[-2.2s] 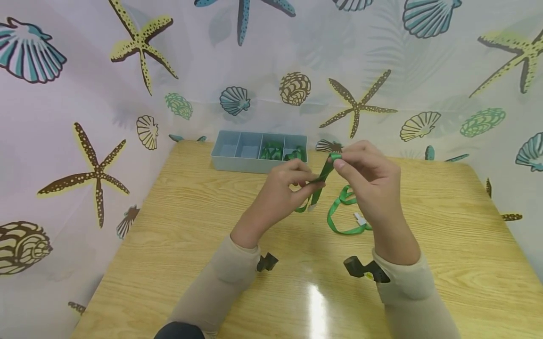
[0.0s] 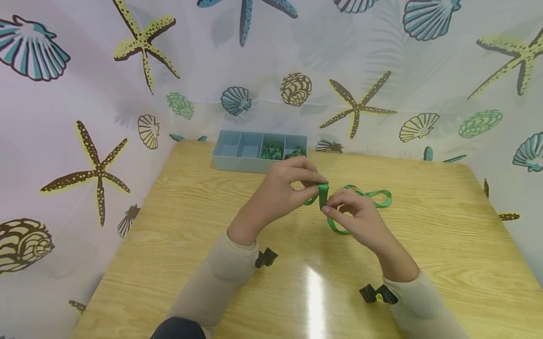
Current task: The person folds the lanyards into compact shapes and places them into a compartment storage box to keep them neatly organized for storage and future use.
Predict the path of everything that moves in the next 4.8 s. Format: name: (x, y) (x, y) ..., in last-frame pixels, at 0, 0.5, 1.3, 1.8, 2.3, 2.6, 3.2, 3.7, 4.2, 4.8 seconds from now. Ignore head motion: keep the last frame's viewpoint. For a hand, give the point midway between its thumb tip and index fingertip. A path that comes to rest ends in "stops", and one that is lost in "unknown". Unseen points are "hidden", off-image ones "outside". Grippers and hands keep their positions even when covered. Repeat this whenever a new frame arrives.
green lanyard with white clip: (323, 194) (323, 196) (325, 207) (328, 213) (322, 206) (323, 204) (321, 202) (320, 202) (321, 198) (327, 197)
left hand: (322, 185) (322, 192) (327, 191) (334, 197) (333, 191) (332, 188) (329, 187) (326, 184) (319, 177) (321, 182)
right hand: (324, 209) (324, 204) (339, 186) (330, 189) (326, 200) (324, 206) (323, 212) (323, 215) (320, 207) (324, 202)

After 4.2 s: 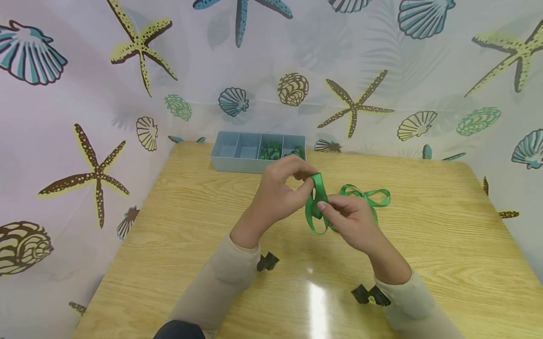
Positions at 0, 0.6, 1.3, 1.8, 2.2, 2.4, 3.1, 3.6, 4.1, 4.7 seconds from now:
green lanyard with white clip: (318, 198) (323, 196) (330, 195) (332, 192) (332, 190) (331, 189) (321, 176) (317, 175) (298, 162) (294, 161)
left hand: (315, 177) (317, 181) (326, 188) (328, 188) (332, 193) (333, 195) (323, 182) (320, 183) (302, 170) (297, 170)
right hand: (317, 206) (321, 202) (326, 196) (329, 191) (330, 189) (329, 189) (329, 184) (333, 179) (318, 168) (298, 149)

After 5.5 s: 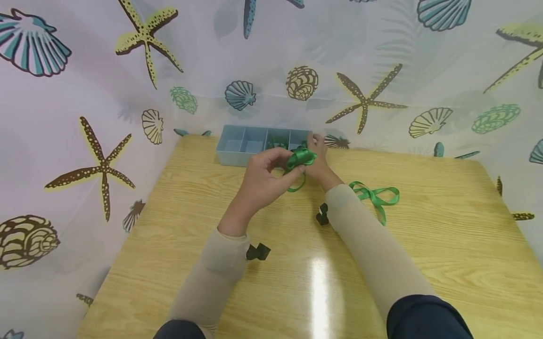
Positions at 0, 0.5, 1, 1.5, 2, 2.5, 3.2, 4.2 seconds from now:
green lanyard with white clip: (300, 158) (286, 147) (271, 134) (257, 130) (253, 124) (253, 133) (254, 144) (259, 145)
left hand: (302, 167) (288, 155) (276, 142) (262, 136) (259, 130) (257, 135) (258, 140) (275, 142)

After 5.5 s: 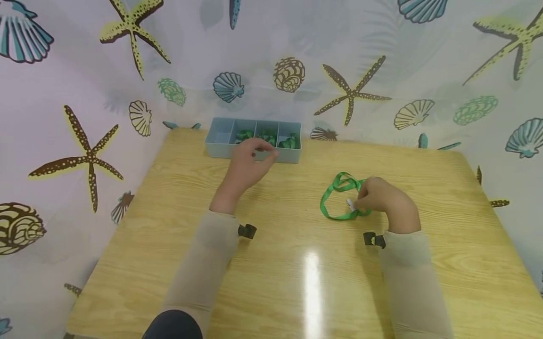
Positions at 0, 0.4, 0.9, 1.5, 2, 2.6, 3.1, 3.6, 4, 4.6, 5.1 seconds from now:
green lanyard with white clip: (344, 195) (347, 194) (339, 190) (325, 181) (328, 177) (334, 173) (339, 175) (334, 176) (329, 176) (321, 162) (325, 166)
left hand: (278, 154) (284, 157) (296, 165) (313, 177) (309, 174) (300, 168) (293, 163) (281, 157) (268, 150) (260, 144) (253, 134)
right hand: (353, 204) (351, 210) (349, 197) (315, 182) (316, 178) (325, 177) (329, 177) (328, 183) (327, 186) (327, 165) (335, 172)

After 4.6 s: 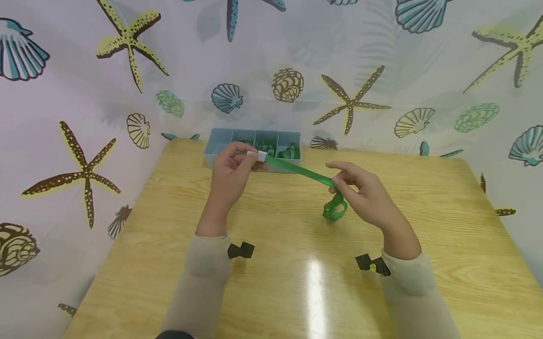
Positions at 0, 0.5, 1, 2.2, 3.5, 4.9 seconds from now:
green lanyard with white clip: (321, 180) (323, 182) (322, 179) (301, 174) (290, 172) (279, 172)
left hand: (259, 155) (251, 146) (239, 139) (209, 131) (195, 129) (168, 129)
right hand: (327, 175) (335, 182) (353, 187) (372, 203) (369, 206) (370, 202)

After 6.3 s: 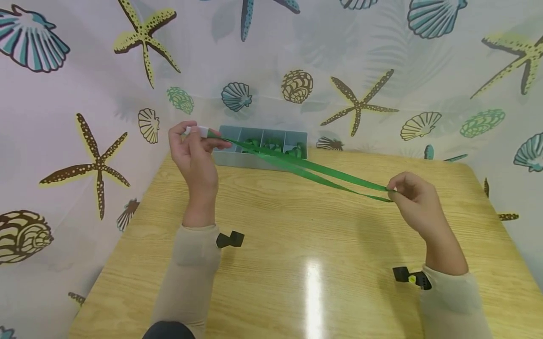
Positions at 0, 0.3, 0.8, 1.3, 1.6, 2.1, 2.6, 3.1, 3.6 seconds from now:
green lanyard with white clip: (290, 165) (287, 172) (270, 196) (300, 205) (304, 210) (322, 196) (334, 200) (334, 200) (327, 200)
left hand: (202, 128) (209, 126) (270, 136) (311, 154) (307, 155) (298, 156) (289, 151) (285, 154) (283, 154)
right hand: (385, 188) (379, 189) (357, 183) (321, 178) (319, 182) (325, 186) (323, 187) (328, 189) (324, 196)

